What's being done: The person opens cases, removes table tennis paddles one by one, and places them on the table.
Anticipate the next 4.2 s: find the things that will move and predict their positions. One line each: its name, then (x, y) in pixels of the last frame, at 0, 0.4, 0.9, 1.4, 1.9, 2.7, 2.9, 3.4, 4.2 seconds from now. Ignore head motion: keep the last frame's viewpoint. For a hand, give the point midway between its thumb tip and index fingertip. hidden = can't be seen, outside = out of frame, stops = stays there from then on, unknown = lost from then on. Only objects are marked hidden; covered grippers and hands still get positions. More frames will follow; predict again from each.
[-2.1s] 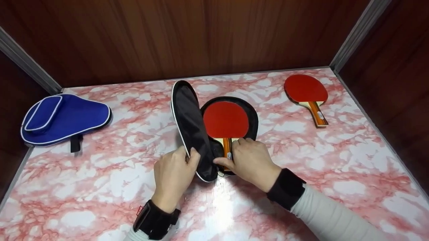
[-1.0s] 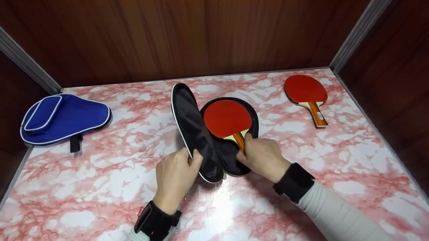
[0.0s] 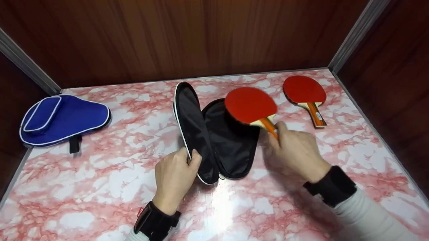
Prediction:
red table tennis paddle: (254, 110) (289, 95) (306, 91) stops
right hand: (278, 130) (308, 114) (321, 111) (324, 108) (322, 107) (322, 111) (322, 111) (321, 115) (320, 115)

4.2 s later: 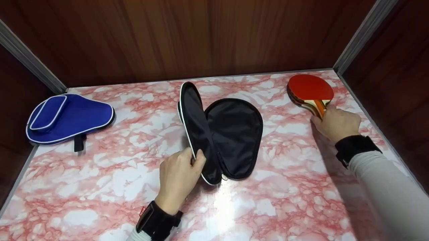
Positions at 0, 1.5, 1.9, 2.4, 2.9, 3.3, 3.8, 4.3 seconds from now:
green paddle case: (217, 136) (235, 134) (236, 136) (237, 136) (231, 129) (207, 116) (186, 105) (176, 101)
left hand: (198, 157) (247, 151) (250, 158) (252, 169) (243, 158) (222, 143) (204, 125) (193, 118)
right hand: (324, 117) (276, 116) (272, 119) (268, 122) (268, 123) (265, 125) (256, 134) unknown

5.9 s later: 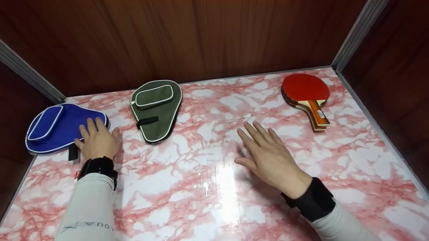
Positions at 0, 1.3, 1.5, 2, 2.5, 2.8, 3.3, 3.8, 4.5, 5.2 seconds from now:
blue paddle case: (65, 128) (93, 139) (103, 154) (133, 185) (144, 199) (146, 198) (174, 188) (207, 169) (220, 162) (209, 152)
left hand: (110, 121) (135, 156) (150, 166) (193, 189) (211, 177) (185, 168) (215, 172) (247, 171) (252, 181) (218, 158)

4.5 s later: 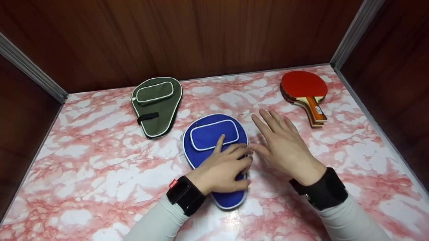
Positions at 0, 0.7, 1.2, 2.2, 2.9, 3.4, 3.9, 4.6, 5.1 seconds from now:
blue paddle case: (218, 155) (207, 145) (220, 146) (223, 150) stops
left hand: (250, 175) (217, 153) (220, 160) (225, 149) (226, 151) (225, 159) stops
right hand: (255, 128) (254, 129) (256, 129) (246, 117) (248, 118) (254, 120) (263, 125) (269, 133) (271, 138)

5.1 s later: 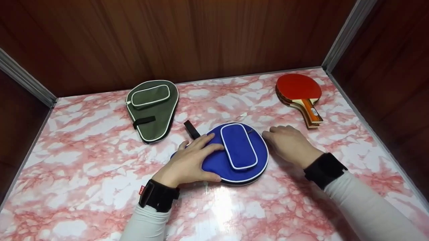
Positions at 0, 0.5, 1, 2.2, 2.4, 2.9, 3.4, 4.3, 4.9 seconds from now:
blue paddle case: (225, 154) (224, 154) (224, 154) (225, 144) (224, 141) stops
left hand: (226, 161) (227, 161) (227, 161) (230, 153) (229, 155) (238, 151) stops
right hand: (270, 140) (273, 150) (277, 159) (270, 146) (271, 136) (265, 119) (270, 127) (266, 141) (258, 153)

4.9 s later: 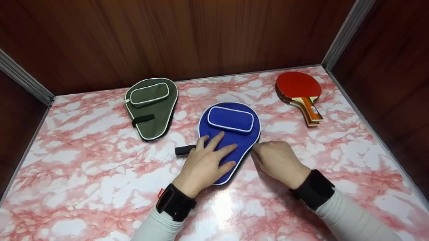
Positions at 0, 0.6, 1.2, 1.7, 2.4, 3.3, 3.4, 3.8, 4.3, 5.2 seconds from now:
right hand: (258, 151) (248, 159) (242, 172) (241, 174) (260, 148) (262, 166) (262, 169) (257, 179) (245, 183) (228, 178)

